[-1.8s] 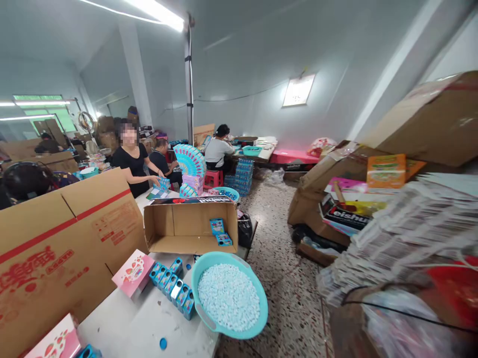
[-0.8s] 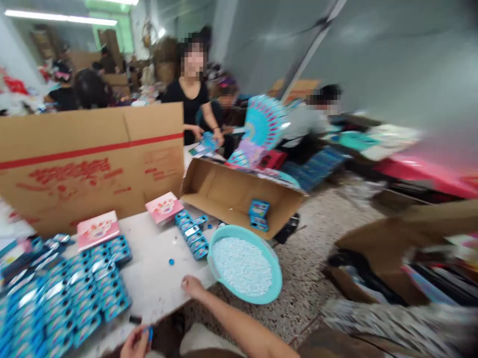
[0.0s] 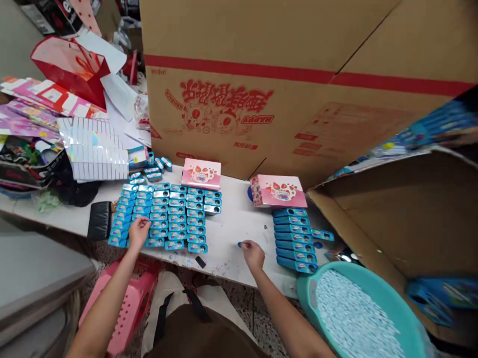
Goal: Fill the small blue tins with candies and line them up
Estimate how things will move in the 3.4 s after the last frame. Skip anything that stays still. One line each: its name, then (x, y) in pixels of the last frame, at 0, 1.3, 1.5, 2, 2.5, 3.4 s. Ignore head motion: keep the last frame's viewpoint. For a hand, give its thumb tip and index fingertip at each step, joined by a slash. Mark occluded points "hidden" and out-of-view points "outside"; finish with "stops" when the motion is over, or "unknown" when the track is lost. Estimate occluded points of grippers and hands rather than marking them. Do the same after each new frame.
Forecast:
left hand: (151, 220)/(149, 220) (170, 183)/(173, 180) (169, 183)/(171, 180) (184, 184)/(182, 178) (184, 183)/(180, 180) (215, 193)/(210, 179)
right hand: (241, 240)/(241, 242) (185, 184)/(187, 191) (185, 183)/(185, 190) (187, 182)/(187, 189) (185, 184)/(189, 187) (250, 223)/(245, 229)

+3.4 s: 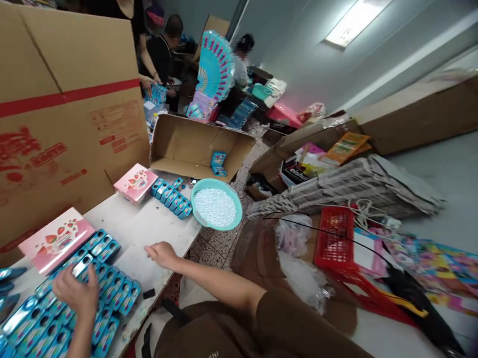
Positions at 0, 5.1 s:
black Leishui cardboard box: (200, 149) (226, 132)
left hand: (90, 267)/(72, 263) (250, 147)/(245, 146)

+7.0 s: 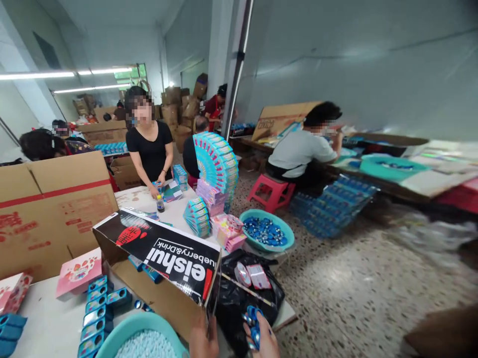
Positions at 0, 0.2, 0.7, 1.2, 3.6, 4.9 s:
black Leishui cardboard box: (161, 268) (162, 268) (166, 277) stops
handful of shiny blue caps: (252, 326) (250, 314) (250, 353) outside hidden outside
left hand: (211, 320)/(212, 310) (211, 318)/(212, 307) outside/(189, 332) outside unknown
right hand: (256, 312)/(252, 311) (255, 300)/(250, 300) (250, 340)/(249, 338) outside unknown

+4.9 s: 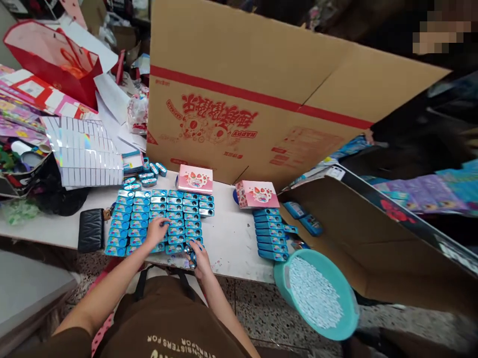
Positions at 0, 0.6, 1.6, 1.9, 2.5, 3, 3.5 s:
handful of shiny blue caps: (193, 255) (216, 264) (219, 266) (222, 268) (218, 270) (222, 275) (229, 285)
left hand: (168, 225)/(171, 222) (165, 195)/(164, 195) (163, 194)/(158, 185) (165, 197)/(159, 187) (164, 196)/(157, 185) (151, 209)/(152, 206) (164, 202)/(162, 200)
right hand: (191, 241)/(191, 241) (220, 250)/(218, 253) (222, 252)/(221, 254) (224, 256)/(222, 258) (222, 256)/(220, 258) (225, 262)/(224, 264) (232, 271)/(230, 273)

